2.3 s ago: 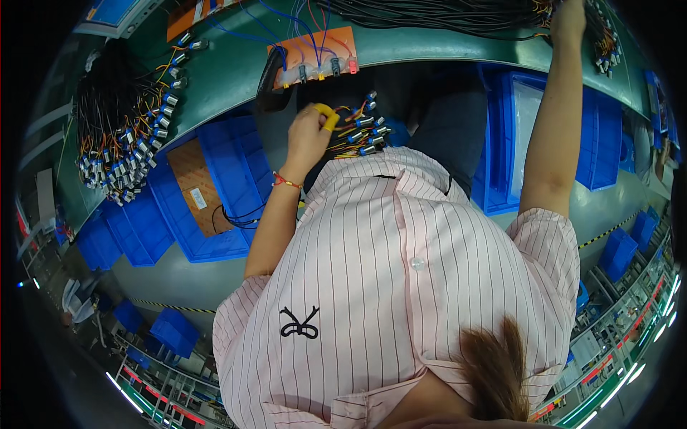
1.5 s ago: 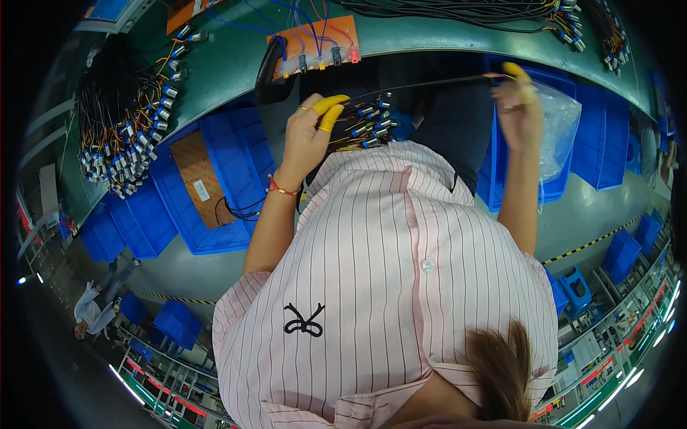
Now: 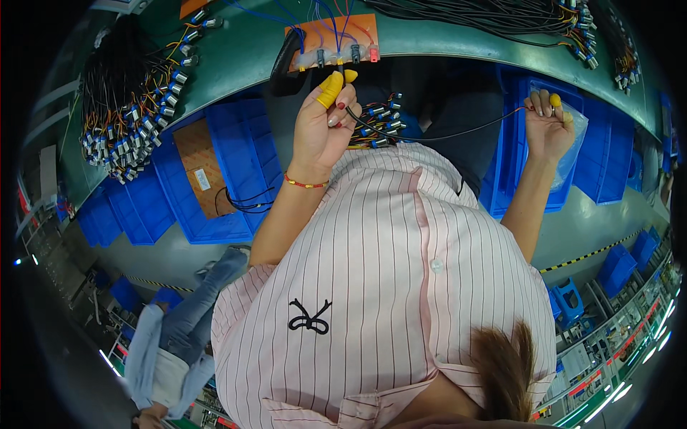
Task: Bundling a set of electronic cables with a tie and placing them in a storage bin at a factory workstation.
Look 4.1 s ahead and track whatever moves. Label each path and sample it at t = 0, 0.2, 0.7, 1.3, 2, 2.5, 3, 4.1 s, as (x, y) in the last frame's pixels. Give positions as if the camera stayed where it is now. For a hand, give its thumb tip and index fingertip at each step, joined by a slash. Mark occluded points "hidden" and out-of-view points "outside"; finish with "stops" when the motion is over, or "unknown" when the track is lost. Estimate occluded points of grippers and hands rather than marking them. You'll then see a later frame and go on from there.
black cable with metal connector: (434, 138) (433, 139) (436, 133) (470, 113) (488, 39) hidden hidden hidden
black cable with metal connector: hidden hidden hidden hidden hidden hidden (332, 125) (450, 86)
small bunch of cables with blue and silver connectors: (365, 124) (365, 124) (365, 124) (365, 124) (374, 123) (366, 123) (347, 131) (370, 128)
left hand: (332, 78)/(352, 76) (330, 75)/(350, 74) (331, 64)/(357, 70) (366, 52)/(391, 53) (371, 110)/(376, 101) (348, 117)/(348, 110) (318, 131)/(315, 124) (311, 94)/(330, 79)
right hand: (563, 115)/(558, 111) (562, 107)/(556, 105) (569, 127)/(565, 128) (607, 128)/(603, 103) (605, 33)/(601, 17) (501, 36)/(509, 19) (377, 127)/(376, 118) (576, 126)/(570, 113)

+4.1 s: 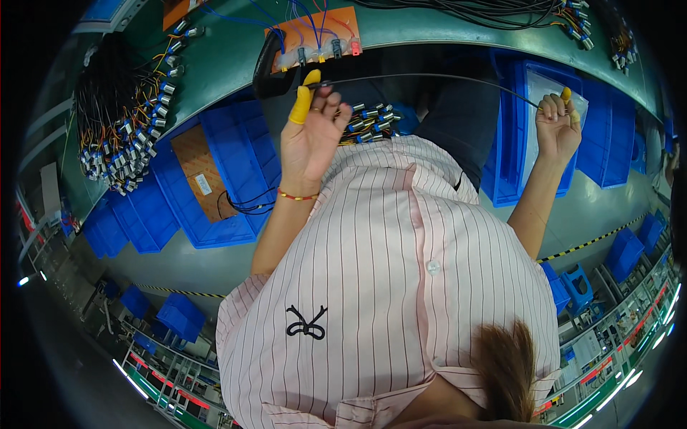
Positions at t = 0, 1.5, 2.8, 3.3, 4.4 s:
black cable with metal connector: (440, 75) (423, 131) (426, 131) (447, 154) (489, 22)
left hand: (298, 94)/(316, 77) (316, 77)/(337, 69) (309, 65)/(336, 65) (352, 110)/(368, 120) (342, 115)/(341, 108)
right hand: (576, 109)/(568, 96) (566, 103)/(550, 81) (561, 98)/(556, 98) (573, 107)/(567, 105) unknown

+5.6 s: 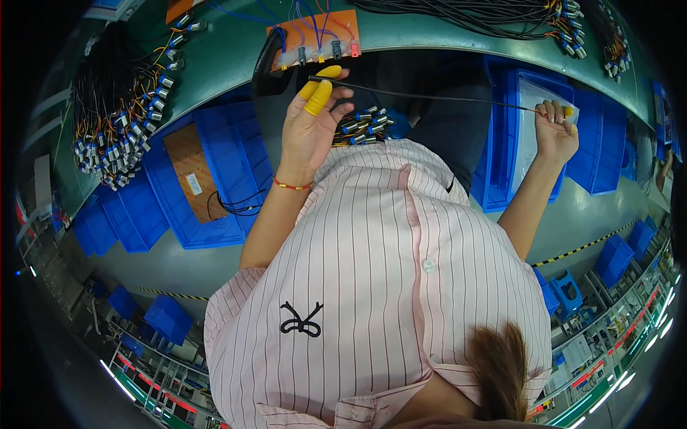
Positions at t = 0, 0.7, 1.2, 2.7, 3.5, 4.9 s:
black cable with metal connector: (435, 98) (426, 114) (422, 119) (442, 122) (488, 36) (497, 26)
left hand: (321, 85)/(335, 71) (328, 82)/(339, 76) (318, 82)/(331, 73) (340, 87)/(364, 90) (288, 223)/(288, 212) (363, 136)/(368, 117)
right hand: (571, 126)/(568, 114) (561, 110)/(556, 101) (559, 104)/(550, 87) (575, 112)/(571, 106) (614, 51)/(606, 34) (594, 19)/outside

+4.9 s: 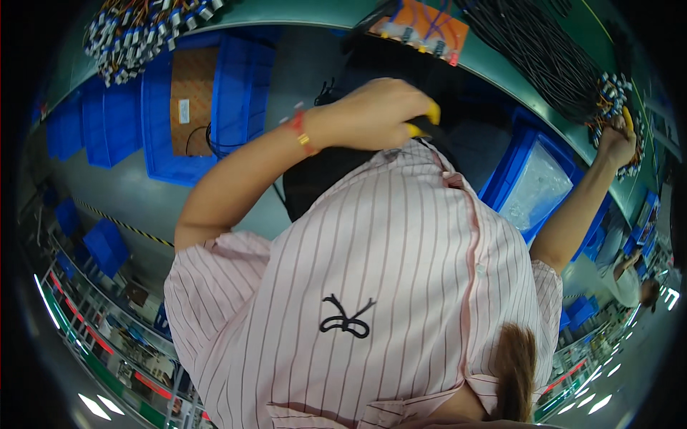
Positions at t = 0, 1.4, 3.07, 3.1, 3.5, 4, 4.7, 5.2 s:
black cable with metal connector: (542, 91) (563, 80) hidden hidden hidden hidden hidden hidden
left hand: (414, 133)/(425, 119) (285, 187)/(289, 187) (287, 180)/(296, 174) (288, 180)/(297, 174) (287, 180)/(297, 173) (288, 182)/(296, 175) (294, 242)/(306, 237) (243, 148)/(241, 149)
right hand: (627, 129)/(622, 107) (628, 98)/(621, 78) (318, 194)/(319, 181) (322, 195)/(326, 182) (322, 195)/(326, 184) (320, 199)/(325, 182) (367, 117)/(356, 110) (431, 128)/(431, 123)

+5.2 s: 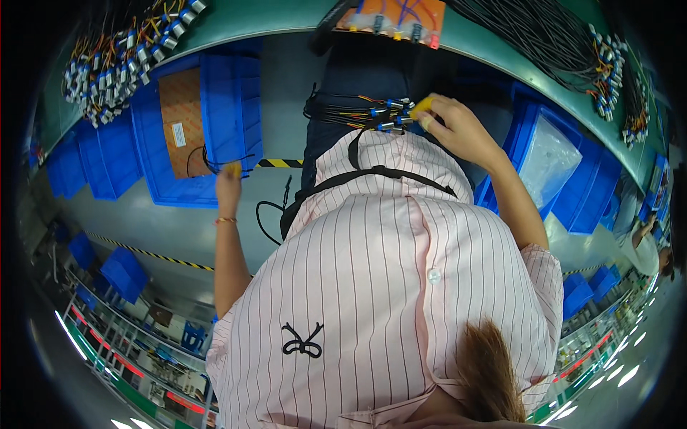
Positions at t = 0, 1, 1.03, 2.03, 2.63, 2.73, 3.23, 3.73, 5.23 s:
black cable with metal connector: hidden hidden hidden (469, 93) (448, 130) (451, 137) (428, 140) (425, 164) (500, 129)
left hand: (240, 165)/(238, 166) (297, 148)/(298, 144) (301, 144)/(301, 139) (376, 100)/(393, 86) (358, 70)/(385, 62) (369, 72)/(394, 66) (382, 64)/(400, 65) (374, 57)/(396, 62) (426, 38)/(448, 50)
right hand: (424, 118)/(423, 112) (464, 158)/(462, 155) (462, 156)/(461, 153) (549, 131)/(541, 121) (552, 151)/(547, 151) (554, 151)/(548, 151) (532, 121)/(519, 108) (526, 110)/(513, 100) (606, 164)/(604, 147)

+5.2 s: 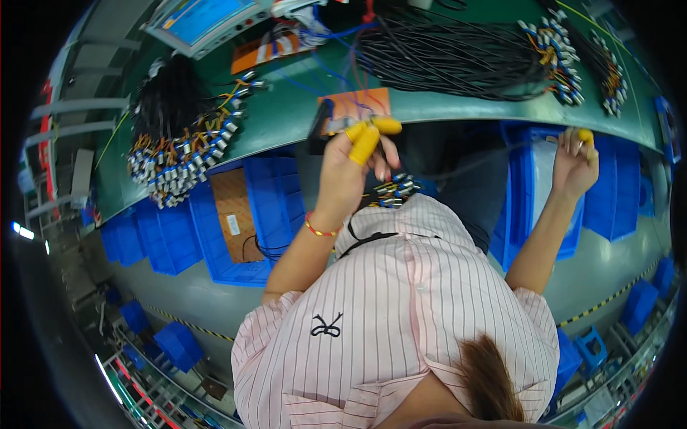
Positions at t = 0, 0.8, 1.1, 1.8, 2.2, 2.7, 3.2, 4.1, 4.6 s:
black cable with metal connector: (462, 169) (491, 95) hidden hidden hidden hidden hidden hidden hidden
black cable with metal connector: hidden hidden hidden (375, 188) (457, 144) (443, 160) (425, 185) (418, 197) (423, 190)
left hand: (369, 128)/(392, 127) (351, 189)/(351, 181) (378, 195)/(378, 181) (372, 195)/(375, 179) (378, 179)/(381, 168) (365, 158)/(376, 145) (362, 154)/(378, 145) (357, 144)/(368, 142) (359, 132)/(379, 139)
right hand: (589, 147)/(580, 132) (581, 45)/(572, 29) unknown

